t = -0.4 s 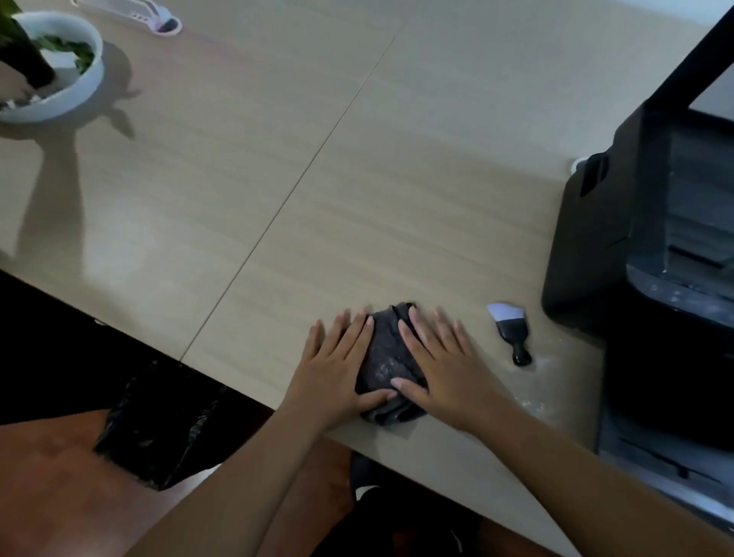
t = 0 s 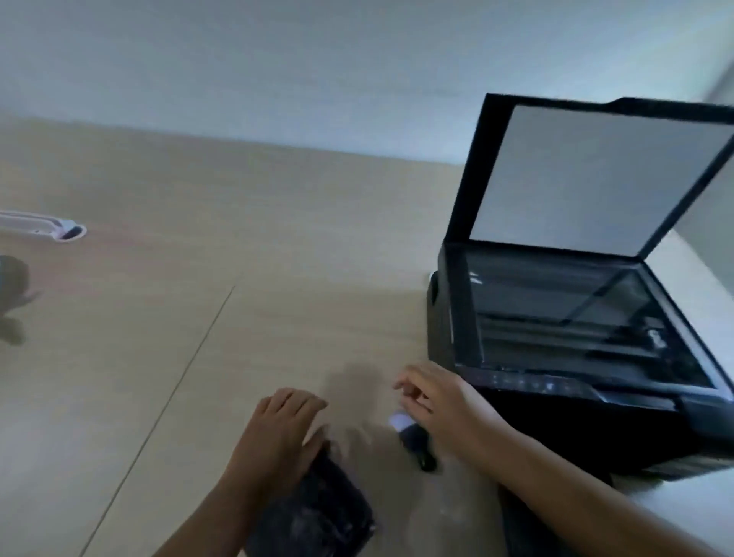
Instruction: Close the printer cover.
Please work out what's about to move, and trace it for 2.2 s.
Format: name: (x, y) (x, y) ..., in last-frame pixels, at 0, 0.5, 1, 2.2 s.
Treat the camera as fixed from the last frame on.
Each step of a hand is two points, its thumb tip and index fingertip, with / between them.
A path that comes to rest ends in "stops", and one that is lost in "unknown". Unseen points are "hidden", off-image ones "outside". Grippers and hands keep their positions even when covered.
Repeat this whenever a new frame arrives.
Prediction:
black printer cover with white lining: (596, 178) (646, 161) (706, 183) (623, 315)
left hand: (328, 432)/(325, 414) (573, 130)/(574, 112) (622, 149)/(582, 165) (567, 345)/(533, 307)
right hand: (396, 398)/(391, 392) (696, 117)/(702, 81) outside/(718, 168) (636, 335)/(630, 310)

